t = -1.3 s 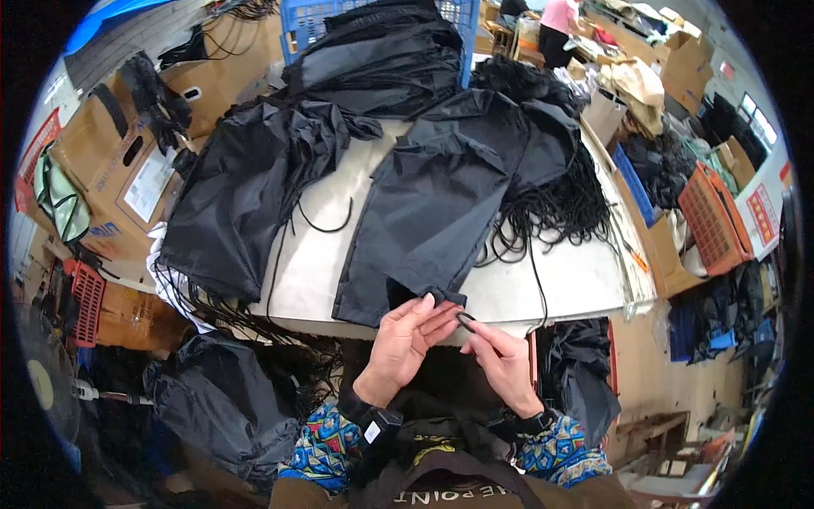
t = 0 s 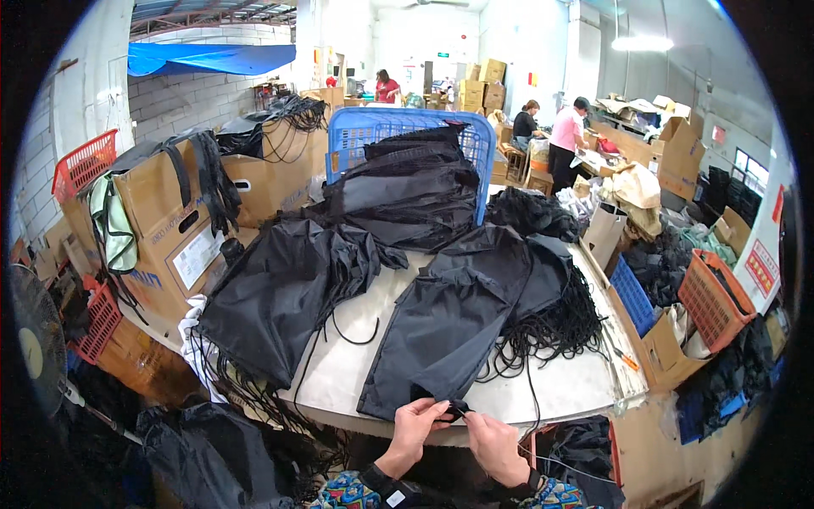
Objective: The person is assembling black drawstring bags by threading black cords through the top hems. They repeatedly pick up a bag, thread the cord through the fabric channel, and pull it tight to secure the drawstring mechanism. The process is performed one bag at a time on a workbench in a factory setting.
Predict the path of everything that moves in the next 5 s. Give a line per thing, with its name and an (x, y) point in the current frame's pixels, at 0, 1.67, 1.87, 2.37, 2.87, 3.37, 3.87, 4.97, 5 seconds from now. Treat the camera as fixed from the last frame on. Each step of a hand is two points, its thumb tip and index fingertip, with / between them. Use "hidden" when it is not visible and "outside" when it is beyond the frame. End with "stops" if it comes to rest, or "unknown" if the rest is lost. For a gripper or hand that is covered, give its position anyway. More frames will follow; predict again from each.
black drawstring bag: (432, 344) (441, 348) (418, 335) (474, 341) (508, 332) (465, 338) (469, 331) (481, 338) (481, 338)
black cord: (460, 412) (471, 431) (476, 430) (480, 435) (611, 345) (508, 428) (512, 414) (488, 422) (487, 422)
left hand: (443, 399)/(447, 403) (437, 391)/(444, 402) (410, 372)/(419, 392) (459, 399)/(460, 407) (467, 419)/(476, 406) (398, 400)/(404, 382) (487, 408)/(485, 413) (470, 398)/(472, 401) (471, 398)/(472, 401)
right hand: (471, 424)/(469, 419) (488, 444)/(485, 432) (513, 458)/(507, 454) (478, 433)/(470, 441) (605, 353)/(597, 337) (656, 433)/(653, 428) (496, 418)/(496, 412) (494, 440)/(493, 427) (493, 442)/(492, 427)

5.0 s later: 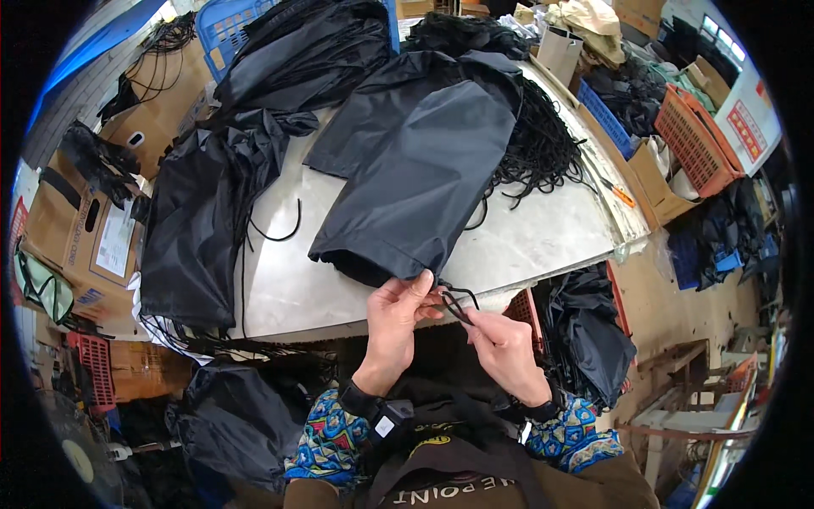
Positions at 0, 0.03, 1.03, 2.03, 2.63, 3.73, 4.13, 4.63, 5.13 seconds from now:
black drawstring bag: (417, 188) (417, 188) (403, 203) (451, 200) (503, 206) (355, 211) (348, 218) (276, 270) (334, 220)
black cord: (457, 304) (456, 304) (453, 329) (459, 336) (654, 235) (370, 324) (350, 305) hidden hidden
left hand: (425, 275)/(430, 277) (426, 275)/(431, 277) (364, 274)/(374, 280) (443, 304)/(434, 315) (404, 296)/(396, 293) (276, 286)/(289, 281) (272, 292)/(268, 290) (183, 334)/(183, 328) (287, 299)/(267, 261)
right hand: (473, 324)/(466, 307) (472, 326)/(465, 308) (485, 351)/(479, 334) (471, 338)/(480, 333) unknown

